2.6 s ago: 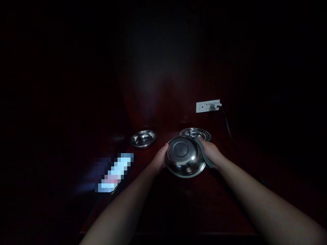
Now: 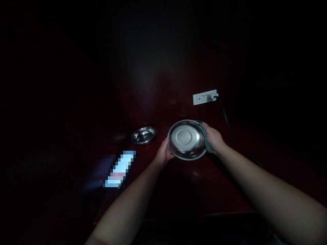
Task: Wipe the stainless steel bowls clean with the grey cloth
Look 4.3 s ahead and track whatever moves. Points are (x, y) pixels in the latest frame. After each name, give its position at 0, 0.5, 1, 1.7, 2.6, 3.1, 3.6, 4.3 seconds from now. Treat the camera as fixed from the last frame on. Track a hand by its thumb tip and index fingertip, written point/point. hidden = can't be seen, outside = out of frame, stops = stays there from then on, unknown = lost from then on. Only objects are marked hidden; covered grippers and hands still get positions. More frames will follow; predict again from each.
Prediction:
stainless steel bowl: (187, 140) (187, 144) (188, 144) (187, 141) (189, 155) (188, 141) (185, 146) (186, 150)
grey cloth: (205, 137) (206, 140) (208, 140) (207, 138) (206, 145) (208, 138) (206, 144) (209, 148)
left hand: (167, 138)/(175, 139) (168, 137)/(173, 137) (168, 138)/(173, 137) (166, 137)/(176, 138) (166, 136)/(177, 141) (168, 138)/(171, 145) (165, 137)/(170, 139) (166, 137)/(172, 141)
right hand: (200, 123)/(198, 129) (198, 126)/(196, 131) (199, 124)/(196, 129) (201, 124)/(198, 129) (192, 131)/(190, 136) (203, 122)/(199, 127) (195, 128)/(192, 134) (193, 132)/(192, 136)

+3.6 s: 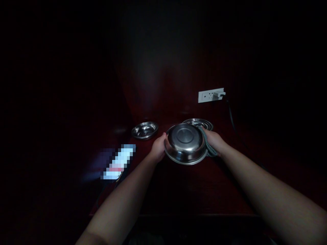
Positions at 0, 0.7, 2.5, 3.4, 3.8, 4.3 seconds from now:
stainless steel bowl: (185, 144) (186, 149) (196, 128) (189, 131) stops
grey cloth: (208, 144) (211, 148) (215, 134) (212, 136) stops
left hand: (167, 133)/(171, 136) (167, 134)/(173, 139) (167, 133)/(178, 140) (172, 134)/(178, 134) (165, 133)/(179, 133) (174, 136)/(181, 136)
right hand: (198, 127)/(194, 133) (196, 130)/(194, 135) (217, 119)/(212, 123) unknown

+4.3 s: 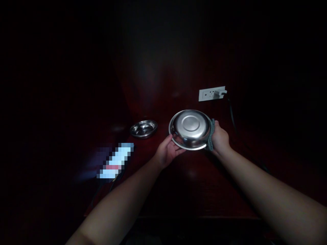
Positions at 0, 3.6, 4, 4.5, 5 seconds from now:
stainless steel bowl: (190, 130) (184, 140) (185, 140) (185, 145) (185, 150)
grey cloth: (211, 135) (205, 141) (205, 142) (207, 144) (206, 147)
right hand: (214, 119)/(206, 126) (201, 125)/(197, 131) (200, 125)/(197, 131) (198, 127)/(195, 133) (196, 130)/(193, 135)

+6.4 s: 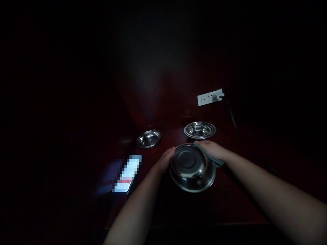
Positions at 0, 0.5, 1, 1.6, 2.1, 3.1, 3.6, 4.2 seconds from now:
stainless steel bowl: (192, 167) (193, 149) (190, 145) (190, 148) (192, 151) (193, 154) stops
grey cloth: (211, 157) (212, 146) (210, 146) (211, 148) (212, 149) stops
left hand: (176, 146)/(184, 150) (168, 142)/(179, 146) (173, 144)/(180, 142) (174, 144)/(180, 143) (176, 146)/(179, 146) (178, 146)/(181, 146) stops
right hand: (193, 141)/(193, 150) (203, 130)/(199, 135) (204, 129)/(200, 137) (202, 130)/(199, 138) (202, 132)/(199, 139) stops

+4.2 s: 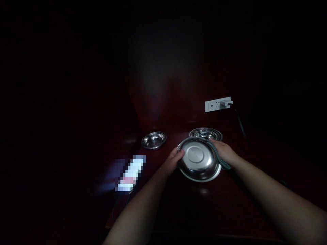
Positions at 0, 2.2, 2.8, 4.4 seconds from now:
stainless steel bowl: (199, 159) (198, 160) (199, 162) (201, 166)

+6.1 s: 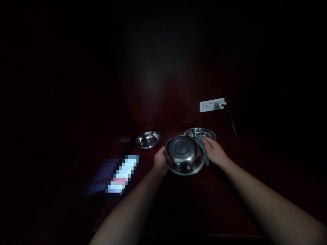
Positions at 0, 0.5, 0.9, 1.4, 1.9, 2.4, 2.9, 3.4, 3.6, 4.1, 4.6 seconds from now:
stainless steel bowl: (184, 155) (184, 155) (184, 156) (184, 155) (185, 157) (185, 156) (183, 154) (183, 154) (183, 154) (185, 157) (188, 162)
grey cloth: (203, 150) (206, 137) (194, 139) (191, 146) (194, 149) (194, 151) (194, 151) (195, 150) (195, 150) (196, 151) (198, 155)
right hand: (201, 139)/(199, 145) (215, 133)/(212, 139) (200, 141)/(197, 145) (195, 147)/(192, 138) (191, 149)/(194, 135) (192, 149)/(191, 136) (191, 148)/(190, 138) (191, 147)/(189, 138) (191, 147)/(190, 138) (192, 147)/(190, 138) (193, 146)/(188, 142)

